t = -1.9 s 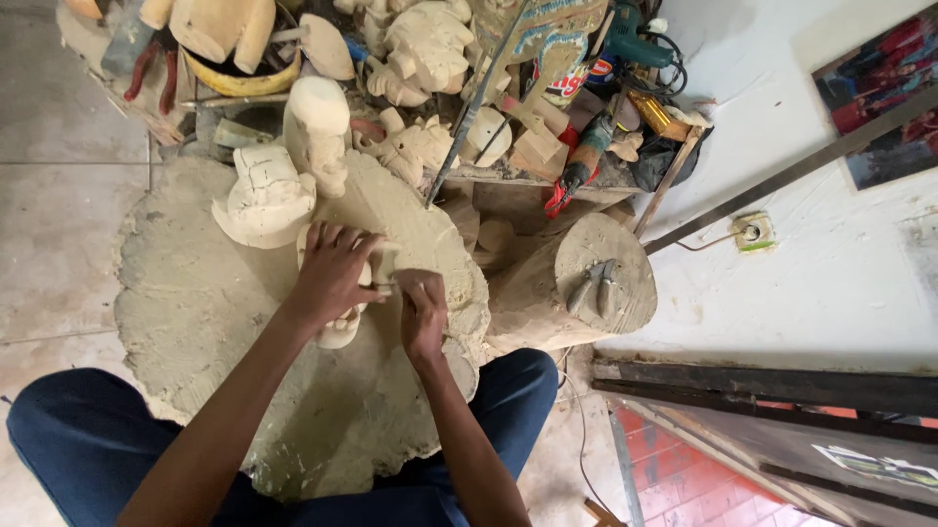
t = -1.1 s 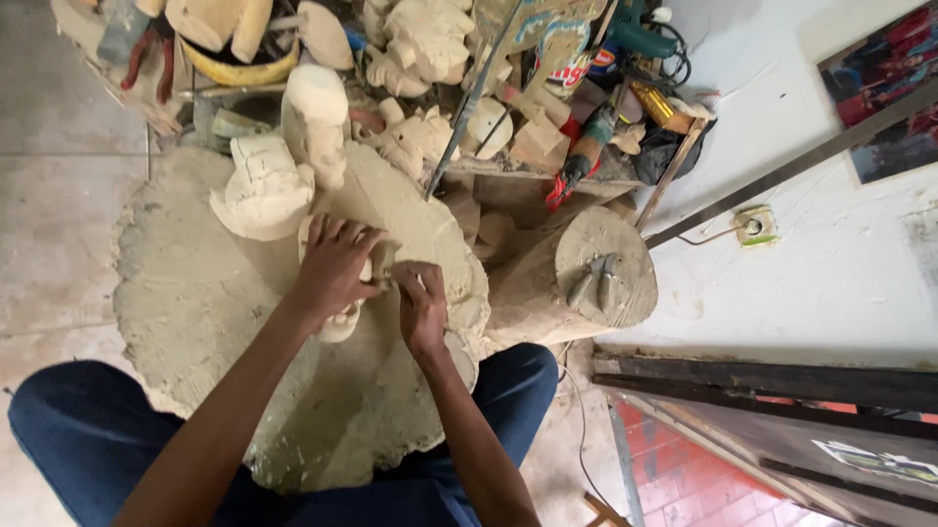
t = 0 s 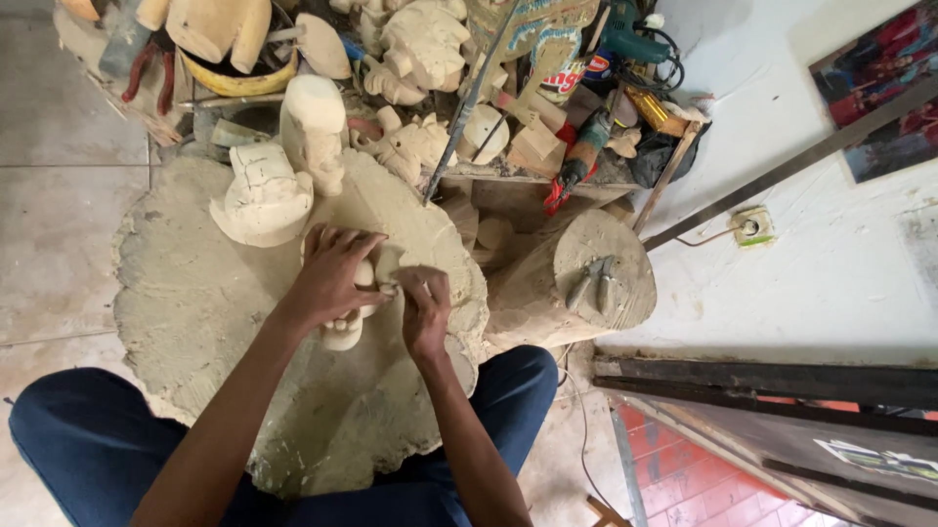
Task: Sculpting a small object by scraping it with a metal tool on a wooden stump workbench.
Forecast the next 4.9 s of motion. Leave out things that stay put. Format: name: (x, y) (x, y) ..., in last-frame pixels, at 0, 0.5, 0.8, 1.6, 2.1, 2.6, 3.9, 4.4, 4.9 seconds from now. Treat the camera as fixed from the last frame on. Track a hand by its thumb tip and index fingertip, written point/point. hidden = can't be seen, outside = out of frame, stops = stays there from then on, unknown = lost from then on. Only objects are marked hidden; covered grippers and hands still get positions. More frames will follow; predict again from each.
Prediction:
small carved wooden head figure: (350, 287) (350, 287) (350, 287) (352, 284) (353, 282) (351, 283) (381, 278) stops
small metal scraping tool: (396, 284) (404, 280) (404, 281) (397, 275) (395, 274) (392, 277) (408, 266) stops
left hand: (387, 301)/(386, 238) (387, 301)/(381, 239) (384, 303)/(377, 238) (388, 298)/(370, 233) (385, 295)/(369, 229) (384, 294)/(370, 229) (390, 292)/(383, 223) stops
right hand: (404, 277)/(395, 277) (410, 280)/(403, 272) (410, 278)/(402, 273) (404, 274)/(395, 270) (402, 275)/(390, 271) (400, 273)/(390, 268) (417, 266)/(405, 263) stops

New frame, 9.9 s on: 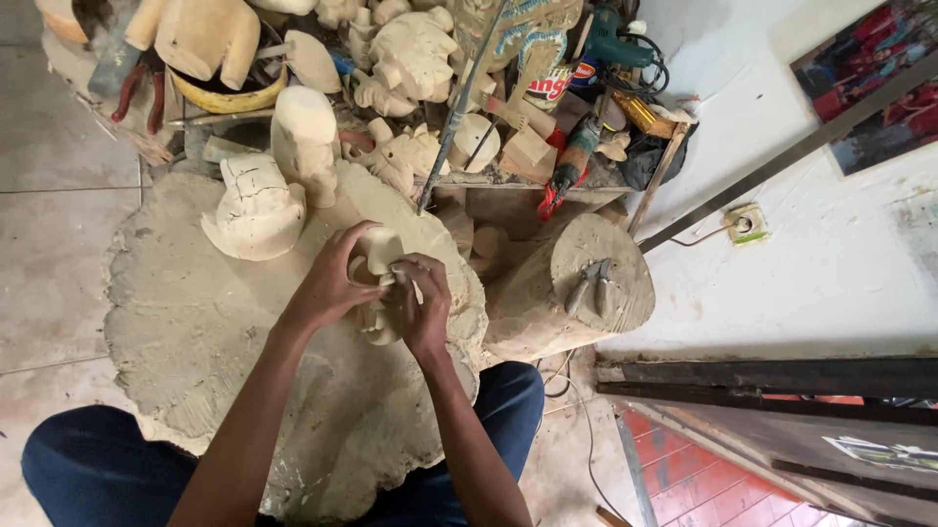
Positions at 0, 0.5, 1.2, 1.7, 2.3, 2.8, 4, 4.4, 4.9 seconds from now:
small carved wooden head figure: (377, 284) (375, 285) (376, 284) (377, 283) (376, 284) (375, 288) (373, 290) (376, 289) (354, 298)
small metal scraping tool: (390, 277) (385, 276) (401, 268) (401, 265) (386, 278) (383, 282) (405, 271) (414, 272) (395, 278)
left hand: (385, 292)/(373, 224) (385, 297)/(373, 226) (389, 298)/(373, 224) (388, 294)/(374, 226) (382, 294)/(371, 226) (387, 298)/(377, 226) (382, 302)/(364, 234) (383, 303)/(369, 236) (386, 306)/(382, 241)
right hand: (404, 272)/(393, 268) (400, 272)/(382, 268) (404, 266)/(398, 261) (408, 265)/(400, 258) (396, 271)/(386, 268) (398, 273)/(378, 271) (411, 275)/(403, 272) (419, 274)/(414, 272) (400, 281)/(392, 277)

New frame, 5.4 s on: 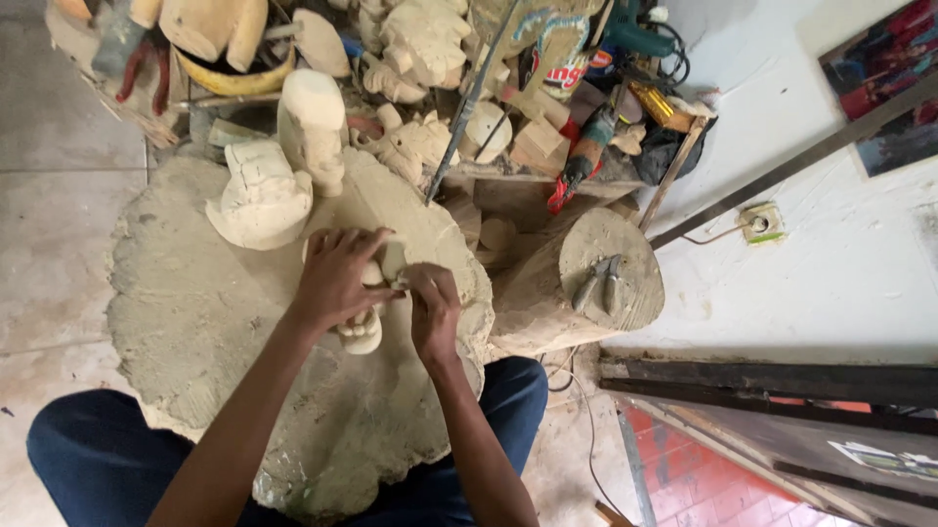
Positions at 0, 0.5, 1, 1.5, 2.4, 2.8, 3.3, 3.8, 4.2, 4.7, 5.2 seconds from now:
small carved wooden head figure: (358, 290) (365, 290) (366, 292) (365, 291) (361, 291) (363, 288) (362, 289) (362, 288) (384, 282) stops
small metal scraping tool: (402, 281) (406, 281) (411, 281) (415, 276) (411, 278) (404, 278) (410, 269) (405, 278) (423, 266) (415, 266) (414, 265)
right hand: (411, 277)/(404, 276) (413, 276)/(406, 275) (420, 275)/(411, 275) (423, 277)/(418, 272) (417, 271)/(409, 270) (412, 278)/(404, 275) (415, 270)/(410, 267) (413, 278)/(405, 277) (429, 269)/(421, 267) (424, 267)/(413, 264) (420, 266)/(413, 264)

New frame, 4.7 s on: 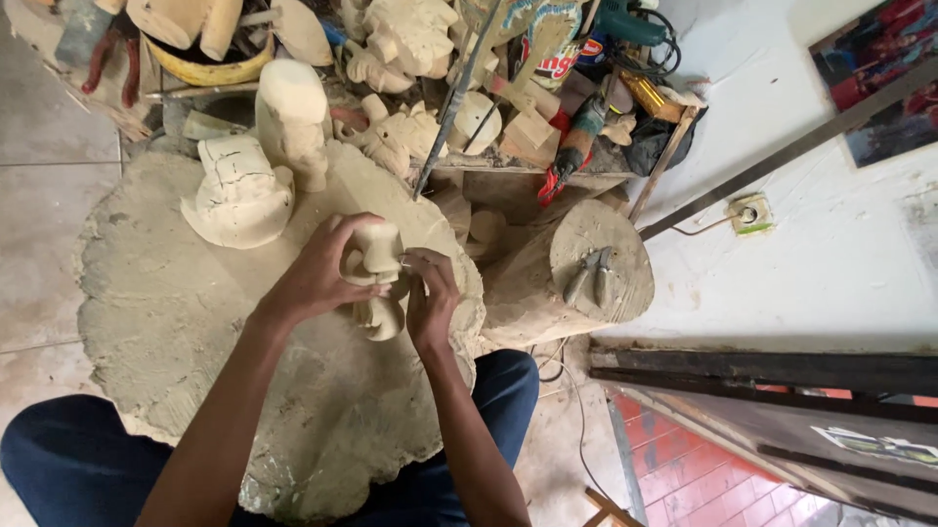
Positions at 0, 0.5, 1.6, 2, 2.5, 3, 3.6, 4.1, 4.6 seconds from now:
left hand: (383, 295)/(380, 219) (372, 299)/(371, 225) (380, 311)/(370, 233) (378, 309)/(369, 233) (379, 306)/(373, 225) (382, 309)/(371, 228) (394, 300)/(376, 222) (378, 304)/(381, 241) (382, 294)/(383, 225)
right hand: (414, 264)/(402, 262) (410, 264)/(403, 261) (400, 276)/(387, 272) (408, 268)/(402, 262) (399, 269)/(390, 264) (392, 277)/(384, 278) (421, 270)/(410, 271) (408, 273)/(400, 270) (408, 269)/(394, 269)

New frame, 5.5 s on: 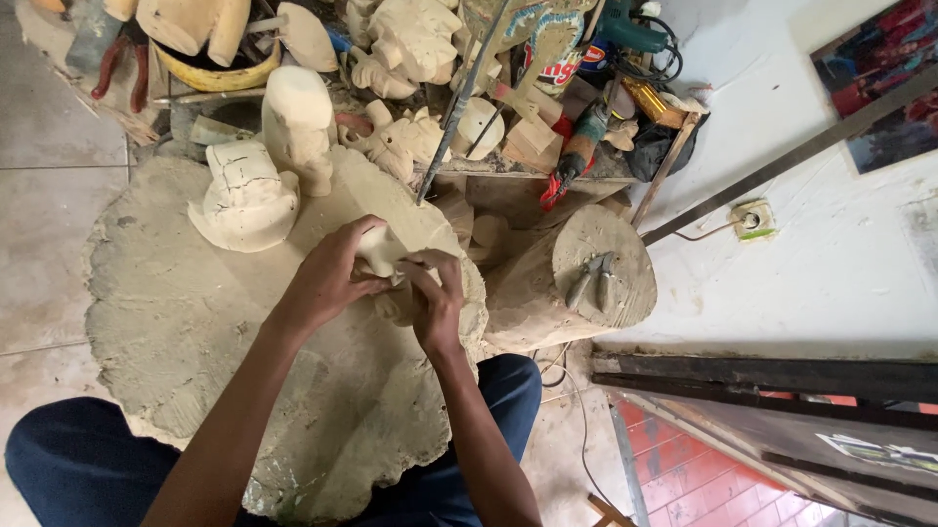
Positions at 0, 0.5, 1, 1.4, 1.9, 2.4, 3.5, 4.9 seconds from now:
small metal scraping tool: (400, 271) (396, 274) (393, 275) (402, 267) (404, 264) (405, 269) (422, 263) (408, 253)
left hand: (391, 287)/(383, 221) (390, 283)/(383, 220) (384, 283)/(384, 222) (387, 284)/(383, 223) (386, 292)/(375, 226) (386, 292)/(374, 229) (390, 282)/(382, 248) (395, 275)/(389, 242)
right hand: (408, 267)/(395, 268) (403, 273)/(389, 275) (400, 277)/(387, 278) (414, 266)/(401, 267) (416, 264)/(402, 263) (409, 274)/(398, 269) (428, 264)/(423, 260) (415, 254)/(408, 254)

